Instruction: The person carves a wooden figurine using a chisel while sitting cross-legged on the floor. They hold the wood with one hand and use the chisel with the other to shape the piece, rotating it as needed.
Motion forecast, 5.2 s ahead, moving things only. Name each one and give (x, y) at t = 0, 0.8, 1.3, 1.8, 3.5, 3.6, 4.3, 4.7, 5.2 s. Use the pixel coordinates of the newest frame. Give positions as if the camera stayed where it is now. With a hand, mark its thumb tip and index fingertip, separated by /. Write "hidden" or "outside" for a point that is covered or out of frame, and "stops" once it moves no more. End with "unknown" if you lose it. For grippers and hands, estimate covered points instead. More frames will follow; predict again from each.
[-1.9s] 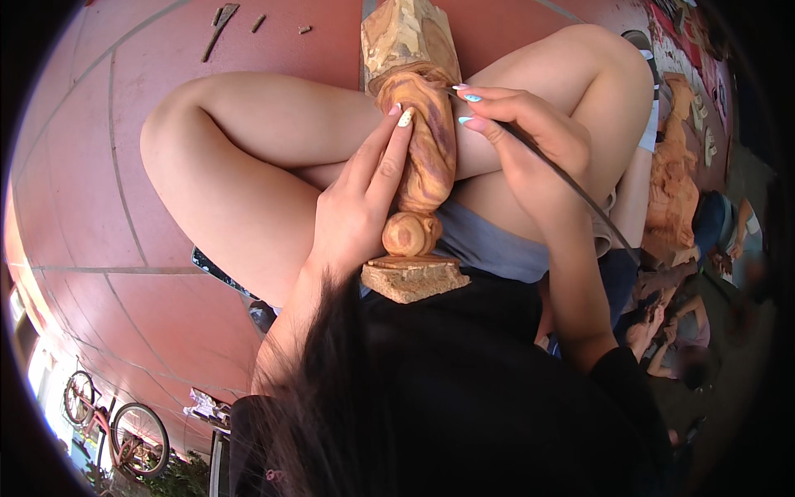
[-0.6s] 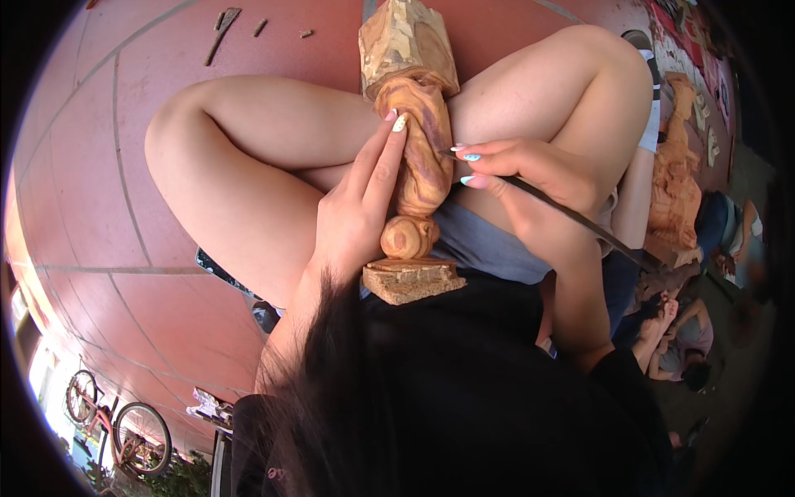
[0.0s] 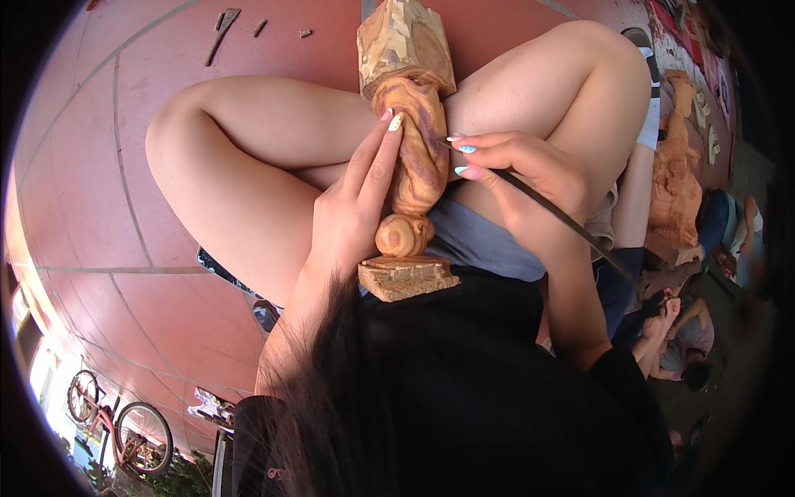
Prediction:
carved wooden figurine: (414, 149) (403, 134) stops
long flat metal chisel: (544, 203) (571, 137) (513, 138) (532, 125) (537, 134) (533, 129) (525, 143) (536, 152) (536, 142)
left hand: (379, 182)/(397, 120) (412, 209)/(431, 202) (411, 193)/(443, 173) (411, 194)/(442, 174) (409, 192)/(443, 174) (409, 192)/(443, 173) stops
right hand: (469, 164)/(475, 159) (488, 118)/(484, 98) (448, 103)/(437, 93) (442, 103)/(445, 91) (450, 114)/(449, 104) (449, 112)/(448, 101) (453, 116)/(452, 106) (458, 124)/(457, 117) (456, 124)/(461, 117)

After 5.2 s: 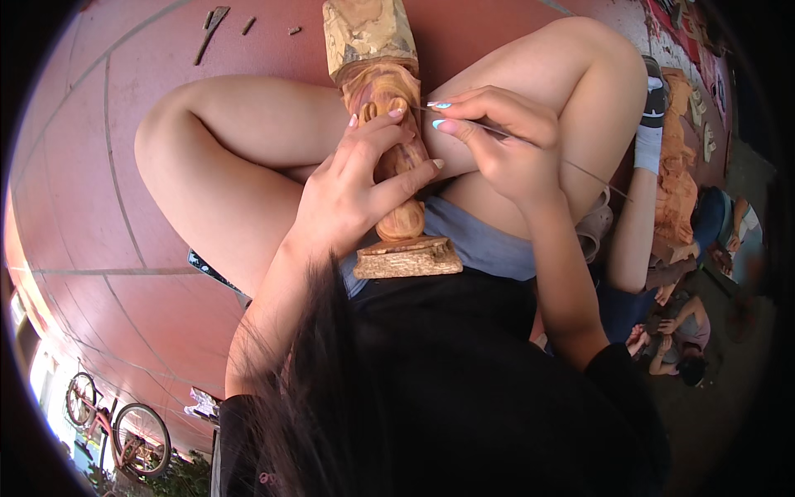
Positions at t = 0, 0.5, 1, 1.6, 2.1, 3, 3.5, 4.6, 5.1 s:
long flat metal chisel: (529, 142) (521, 133) (518, 150) (517, 152) (526, 150) (536, 108) (534, 97) (526, 72) (499, 50)
left hand: (401, 186)/(433, 169) (398, 182)/(432, 166) (395, 184)/(431, 169) (392, 184)/(426, 169) (400, 186)/(430, 164) (414, 207)/(425, 192) (412, 204)/(419, 194) (407, 202)/(412, 191) (403, 201)/(408, 191)
right hand: (448, 123)/(452, 117) (447, 120)/(451, 116) (452, 128)/(455, 126) (452, 138)/(455, 134) (459, 139)/(460, 135) (446, 99)/(441, 86) (440, 89)/(435, 78) (428, 77)/(428, 72) (403, 44)/(399, 64)

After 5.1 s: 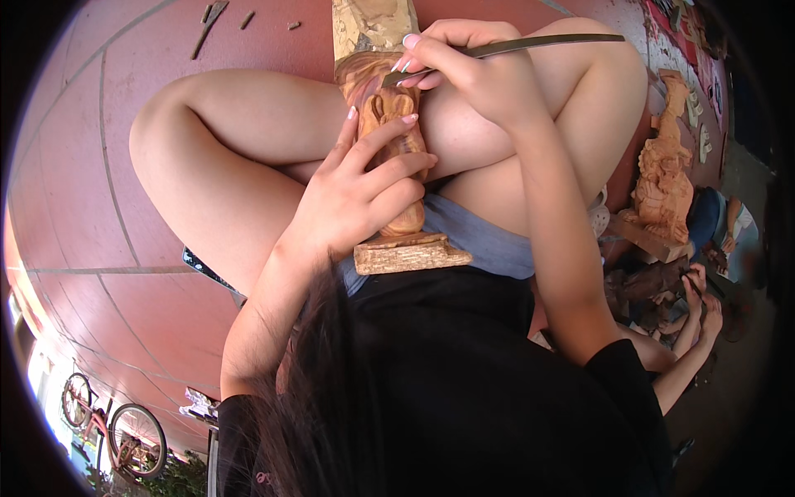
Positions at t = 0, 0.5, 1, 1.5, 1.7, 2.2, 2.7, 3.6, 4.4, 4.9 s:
carved wooden figurine: (391, 123) (390, 122) (391, 122) (393, 122) (391, 121) (391, 121) (407, 121) (408, 116) (386, 129) (388, 124)
long flat metal chisel: (502, 47) (501, 52) (512, 53) (511, 56) (520, 51) (527, 59) (549, 108) (533, 95) (529, 108) (517, 129)
left hand: (401, 197)/(407, 187) (400, 196)/(407, 188) (401, 199)/(407, 188) (403, 199)/(409, 188) (402, 199)/(408, 187) (402, 200)/(407, 190) (420, 195)/(424, 185) (416, 195)/(426, 184) (365, 185)/(349, 136) (379, 123)/(365, 121)
right hand: (406, 38)/(401, 58) (415, 37)/(406, 60) (416, 40)/(411, 62) (418, 37)/(412, 63) (423, 42)/(419, 64) (430, 38)/(427, 63) (458, 97)/(454, 80) (447, 81)/(446, 72) (437, 89)/(442, 80) (432, 103)/(434, 90)

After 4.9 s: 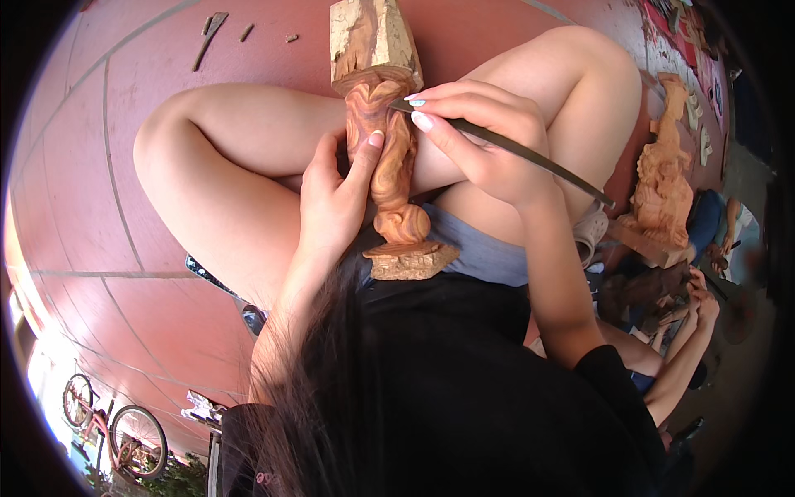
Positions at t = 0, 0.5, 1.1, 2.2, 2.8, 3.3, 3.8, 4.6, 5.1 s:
long flat metal chisel: (507, 143) (497, 145) (501, 128) (506, 158) (504, 158) (497, 168) (499, 161) (503, 159) (506, 150)
left hand: (374, 136)/(362, 133) (418, 171)/(357, 133) (406, 176)/(355, 130) (410, 174)/(350, 128) (410, 173)/(344, 119) (408, 171)/(344, 118) (409, 171)/(345, 120) (416, 167)/(341, 103) (394, 178)/(342, 104)

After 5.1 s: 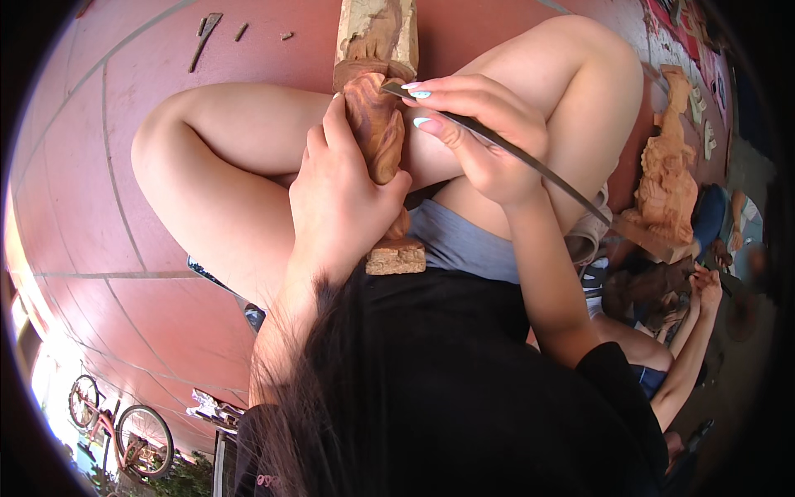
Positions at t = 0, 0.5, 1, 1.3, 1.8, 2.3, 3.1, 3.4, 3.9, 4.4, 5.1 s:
carved wooden figurine: (376, 129) (383, 132) (386, 129) (377, 124) (390, 110) (402, 79) (396, 87) stops
long flat metal chisel: (504, 143) (510, 133) (521, 112) (538, 46) (539, 39) (533, 49) (523, 81) (520, 103) (561, 42) (630, 24) (532, 23)
left hand: (391, 174)/(337, 101) (407, 174)/(358, 111) (411, 167)/(363, 111) (399, 156)/(344, 114) (417, 134)/(355, 95) (407, 117)/(369, 62) (416, 114)/(358, 72) (417, 112)/(358, 68) (418, 112)/(358, 67) (415, 114)/(411, 68) (418, 116)/(361, 58)
right hand: (421, 118)/(425, 96) (429, 108)/(433, 89) (453, 87)/(442, 84) (436, 55)/(435, 60) (420, 46)/(428, 55) (422, 34)/(441, 45) (431, 59)/(441, 63) (427, 74)/(439, 75) (502, 19)/(480, 28) (607, 26)/outside (492, 4)/(473, 28)

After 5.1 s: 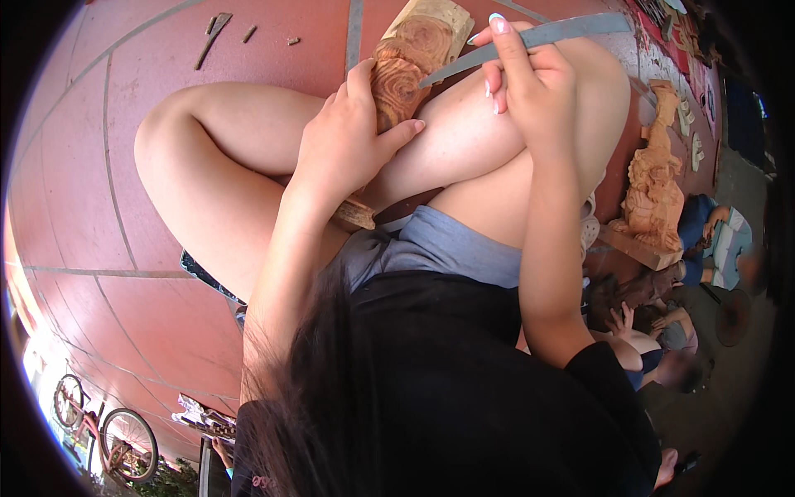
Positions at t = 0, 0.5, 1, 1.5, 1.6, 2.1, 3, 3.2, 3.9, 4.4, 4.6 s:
long flat metal chisel: (527, 40) (527, 56) (529, 66) (491, 120) (488, 133) (501, 134) (491, 117) (514, 114) (511, 125) (522, 124) (523, 125)
right hand: (492, 21)/(472, 43) (433, 54)/(453, 72) (450, 76)/(447, 70) (437, 85)/(444, 88) (436, 93)/(443, 93) (438, 95)/(441, 89) (437, 97)/(441, 89) (441, 94)/(446, 88) (438, 97)/(441, 89) (443, 104)/(446, 92) (443, 109)/(444, 96)

